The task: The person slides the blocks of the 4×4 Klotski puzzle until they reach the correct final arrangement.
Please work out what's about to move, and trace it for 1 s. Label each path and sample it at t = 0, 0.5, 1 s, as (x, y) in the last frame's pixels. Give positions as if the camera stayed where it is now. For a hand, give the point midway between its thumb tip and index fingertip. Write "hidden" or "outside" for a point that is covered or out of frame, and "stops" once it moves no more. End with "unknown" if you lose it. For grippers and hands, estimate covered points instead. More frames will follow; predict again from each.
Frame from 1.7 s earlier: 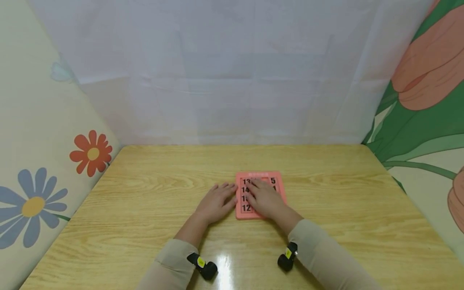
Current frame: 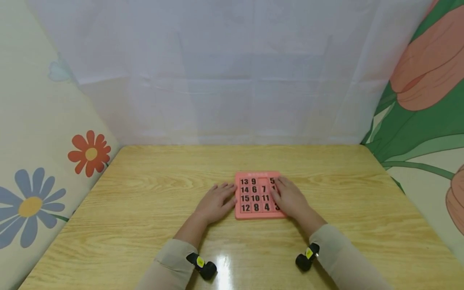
pink number 5 tile: (272, 181) (267, 181) (262, 182)

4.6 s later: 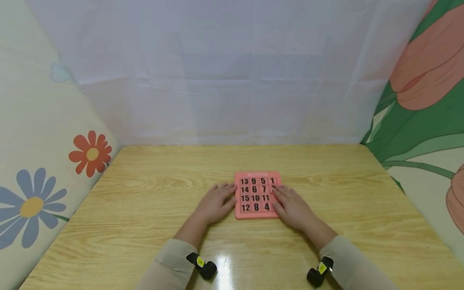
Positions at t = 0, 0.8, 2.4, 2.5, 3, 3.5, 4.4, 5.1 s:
pink number 3 tile: (276, 206) (276, 206) (274, 197) stops
pink number 4 tile: (267, 207) (267, 207) (266, 207) (266, 207) (272, 207) (275, 206) stops
right hand: (257, 195) (261, 212) (248, 211) (247, 212) (251, 212) (257, 211) (235, 214) (242, 214)

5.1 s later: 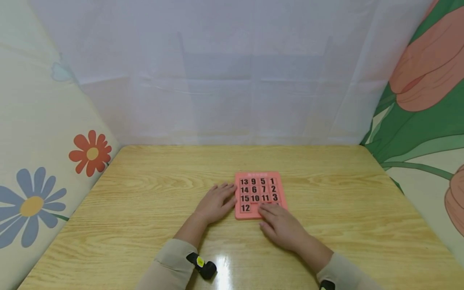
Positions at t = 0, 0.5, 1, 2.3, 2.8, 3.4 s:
pink number 12 tile: (246, 208) (246, 208) (246, 208) (256, 208) (256, 208) hidden
right hand: (243, 214) (248, 214) (235, 214) (238, 214) (236, 211) (228, 201)

